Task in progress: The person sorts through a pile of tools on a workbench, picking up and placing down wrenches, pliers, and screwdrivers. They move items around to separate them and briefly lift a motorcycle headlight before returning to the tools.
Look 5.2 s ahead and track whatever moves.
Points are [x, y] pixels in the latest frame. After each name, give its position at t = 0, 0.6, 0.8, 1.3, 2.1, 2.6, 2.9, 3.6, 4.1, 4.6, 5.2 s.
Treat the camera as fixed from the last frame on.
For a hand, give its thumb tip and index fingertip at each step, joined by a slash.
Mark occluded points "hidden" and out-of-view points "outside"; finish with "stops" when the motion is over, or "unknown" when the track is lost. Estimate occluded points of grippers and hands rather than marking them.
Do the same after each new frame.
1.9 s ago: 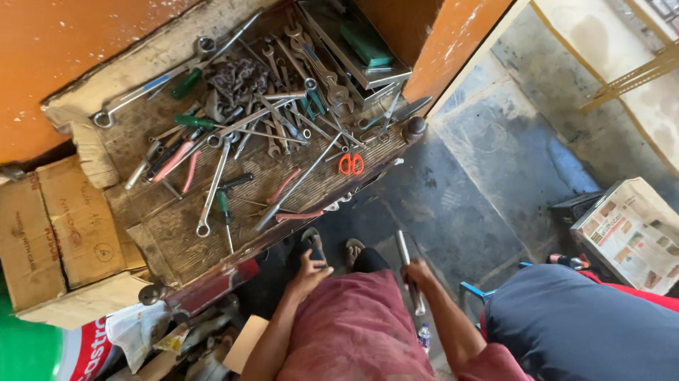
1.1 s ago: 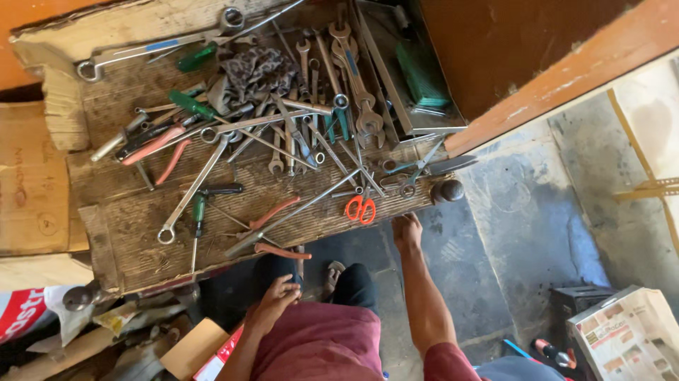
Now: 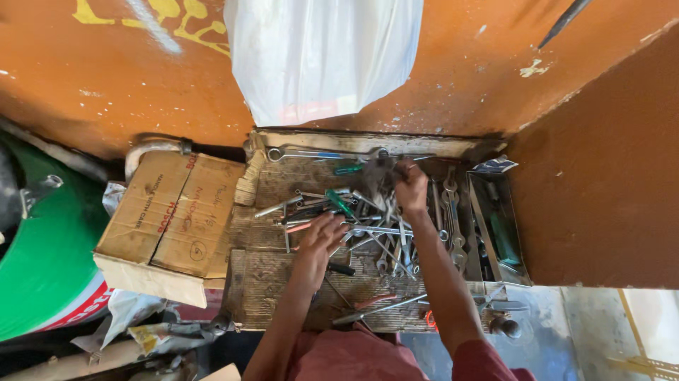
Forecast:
dirty grey rag: [380, 178] [407, 220] [385, 218] [427, 249] [393, 210] hidden hidden hidden hidden [380, 215] hidden
metal tray with green box: [496, 228] [496, 228] [496, 228] [496, 228] [456, 250] [423, 245] [413, 232] [419, 244] [419, 261] [427, 273] [441, 261]
left hand: [330, 232]/[333, 214] [402, 233]/[411, 217] [376, 210]/[389, 192] [430, 248]/[429, 238] [398, 213]/[390, 194] [393, 219]/[403, 212] [446, 212]/[438, 204] [404, 189]/[389, 180] [398, 209]/[398, 209] [354, 214]/[353, 208] [292, 215]/[289, 210]
right hand: [394, 173]/[396, 165] [441, 189]/[427, 161] [379, 232]/[391, 196] [468, 250]/[456, 213] [451, 314]/[463, 309] [432, 299]/[437, 289] [435, 292]/[432, 291] [489, 207]/[494, 208] [460, 277]/[469, 265] [400, 215]/[400, 210] [307, 202]/[305, 196]

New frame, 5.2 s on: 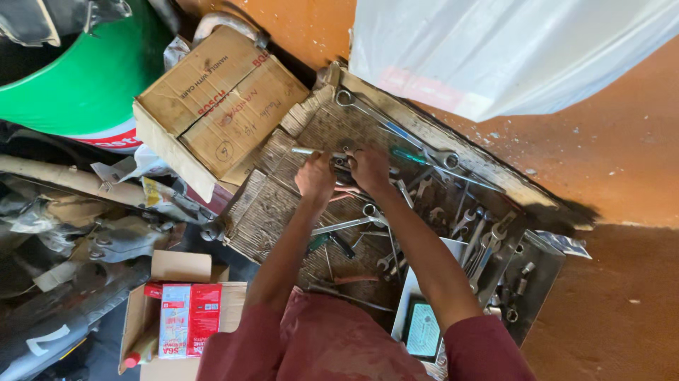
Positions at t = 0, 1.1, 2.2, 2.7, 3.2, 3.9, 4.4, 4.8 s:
dirty grey rag: hidden hidden hidden [330, 216] [300, 211] stops
metal tray with green box: [426, 300] [426, 300] [426, 300] [426, 300] [426, 300] [426, 300] [446, 301] [440, 303]
red-handled pliers: [342, 192] [339, 192] hidden [332, 164] [325, 172] stops
steel tube spanner: [310, 151] [337, 143] stops
green-handled screwdriver: hidden [379, 171] [388, 186] stops
left hand: [328, 166]/[328, 160] [335, 174]/[329, 155] [352, 203]/[359, 180] [324, 179]/[322, 165] [354, 232]/[369, 214] [351, 236]/[367, 219] [343, 216]/[360, 197] [338, 217]/[358, 196]
right hand: [349, 162]/[350, 155] [357, 204]/[361, 176] [410, 227]/[427, 196] [323, 210]/[327, 204] [392, 266]/[414, 251] [358, 246]/[363, 231] [405, 330]/[413, 338] [399, 337]/[403, 345]

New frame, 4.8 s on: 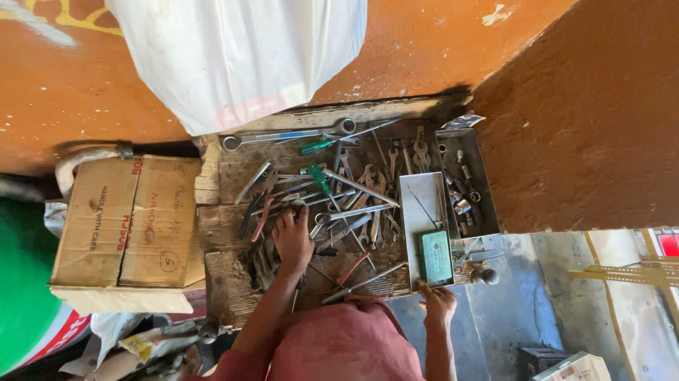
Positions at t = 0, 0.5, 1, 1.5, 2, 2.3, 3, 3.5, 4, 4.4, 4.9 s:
metal tray with green box: [426, 231] [426, 229] [342, 209] [209, 223] [199, 226] [285, 204] [469, 192] [466, 175] stops
left hand: [304, 234]/[304, 207] [330, 227]/[318, 209] [324, 228]/[327, 225] [208, 249]/[209, 247] [200, 251]/[200, 250] [275, 227]/[274, 219] [374, 263]/[372, 250] [372, 257]/[369, 246] [354, 232]/[352, 226] [357, 229]/[354, 223] [355, 221]/[353, 215]
right hand: [422, 280]/[429, 283] [430, 281]/[435, 281] [389, 256]/[388, 241] [299, 238]/[295, 220] [337, 228]/[339, 215] [344, 237]/[343, 232] [465, 245]/[471, 255] [467, 225]/[464, 229] [412, 196]/[415, 189] [402, 182]/[407, 186] [395, 182]/[396, 178]

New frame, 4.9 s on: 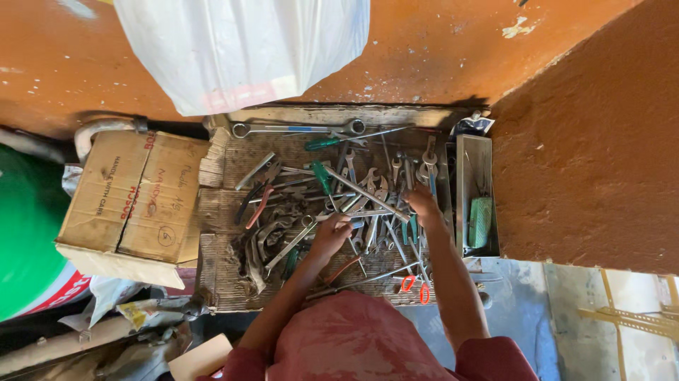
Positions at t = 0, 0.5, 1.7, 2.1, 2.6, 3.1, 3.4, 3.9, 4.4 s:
long steel socket bar: [366, 194] [384, 154] [358, 193] [358, 193] [358, 193] [349, 181] [360, 173] [302, 213] [345, 209]
slim steel wrench: hidden [370, 183] [326, 365] [313, 339] [299, 309] [295, 315] hidden hidden hidden
left hand: [353, 223]/[352, 217] [371, 194]/[369, 183] [330, 348]/[336, 352] [297, 348]/[300, 343] [309, 312]/[312, 307] [320, 310]/[325, 313] [322, 295]/[328, 302] [316, 194]/[319, 215] [357, 184]/[357, 203]
right hand: [399, 190]/[402, 186] [388, 177]/[389, 175] outside/[322, 375] [323, 278]/[326, 270] [343, 320]/[331, 311] [359, 189]/[370, 189] [371, 199]/[370, 215] [325, 246]/[323, 265] [362, 235]/[364, 254]

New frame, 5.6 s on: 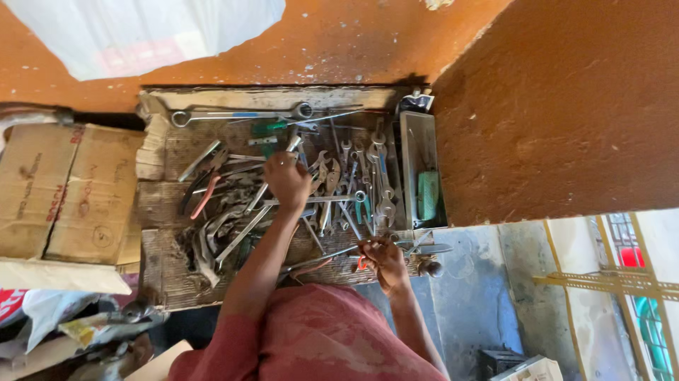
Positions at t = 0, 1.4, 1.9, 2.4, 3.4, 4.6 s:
dirty grey rag: [217, 233] [217, 233] [217, 233] [217, 233] [217, 233] [205, 241]
long steel socket bar: [273, 175] [278, 194] stops
small silver spanner: hidden hidden [352, 168] [356, 174] [298, 336] hidden
left hand: [298, 160]/[293, 156] [409, 189]/[400, 186] [345, 190]/[350, 176] [350, 189]/[352, 180] [301, 335]/[293, 330] [233, 214]/[224, 210]
right hand: [368, 246]/[369, 239] [447, 229]/[438, 236] [433, 242]/[424, 253] [386, 236]/[384, 242] [313, 369]/[307, 373] [296, 202]/[293, 190]

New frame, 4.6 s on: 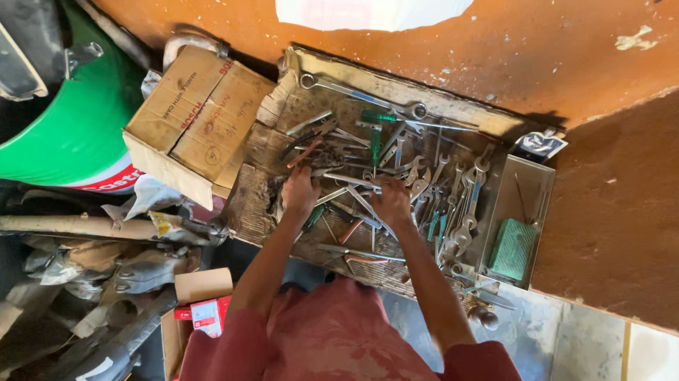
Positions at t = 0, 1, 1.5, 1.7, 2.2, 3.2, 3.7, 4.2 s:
dirty grey rag: [284, 194] [425, 148] stops
steel tube spanner: [309, 123] [309, 123] [318, 123] [315, 138] [337, 182] [329, 126] stops
short steel socket spanners: hidden hidden hidden hidden hidden [379, 152] [363, 174] [334, 179]
left hand: [315, 181]/[309, 174] [333, 148]/[325, 140] [321, 129]/[318, 124] [312, 136]/[321, 135] [348, 175]/[347, 184] [377, 133]/[384, 133] [363, 148]/[375, 152] [331, 156]/[341, 154]
right hand: [374, 193]/[376, 181] [411, 180]/[425, 173] [379, 145]/[377, 132] [375, 146]/[375, 133] [410, 153]/[408, 149] [393, 131]/[379, 139] [426, 162]/[425, 162] [373, 182]/[405, 163]

